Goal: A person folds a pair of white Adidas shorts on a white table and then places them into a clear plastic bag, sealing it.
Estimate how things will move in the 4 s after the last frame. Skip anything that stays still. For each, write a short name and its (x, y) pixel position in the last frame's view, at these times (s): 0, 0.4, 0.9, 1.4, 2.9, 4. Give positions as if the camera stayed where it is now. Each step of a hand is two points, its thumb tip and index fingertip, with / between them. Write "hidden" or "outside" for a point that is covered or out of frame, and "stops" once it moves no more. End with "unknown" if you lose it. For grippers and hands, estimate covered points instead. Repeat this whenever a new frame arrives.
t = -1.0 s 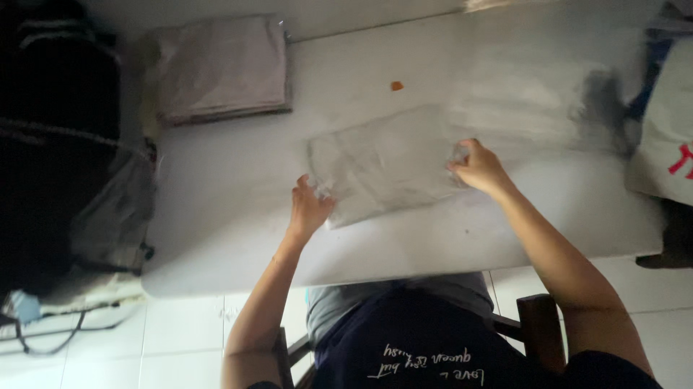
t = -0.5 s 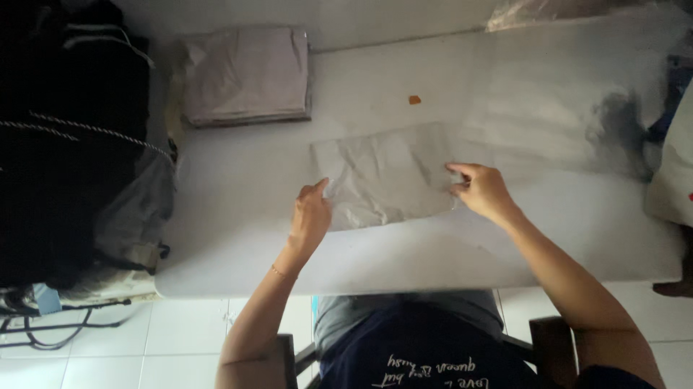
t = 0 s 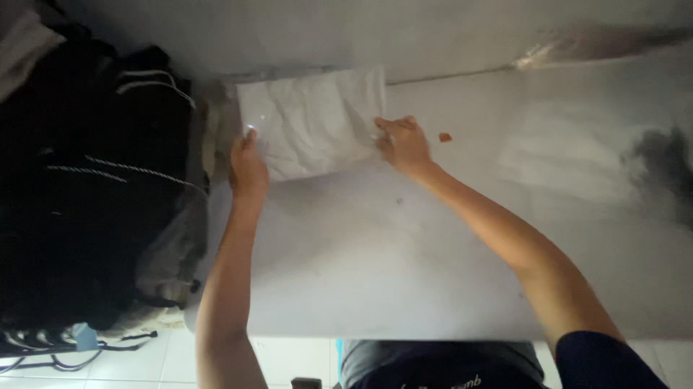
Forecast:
folded white shorts in clear plastic bag: (312, 122) (273, 89) (292, 73) (344, 93) stops
light purple shorts: hidden hidden hidden outside outside (483, 227)
left hand: (253, 152)/(252, 135) (220, 118)/(214, 105) (267, 112)/(252, 105) (279, 113)/(255, 103) outside/(685, 207) (405, 221)/(404, 194)
right hand: (381, 139)/(378, 124) (331, 117)/(328, 101) (324, 127)/(319, 111) (353, 126)/(358, 100) outside (463, 234)/(456, 226)

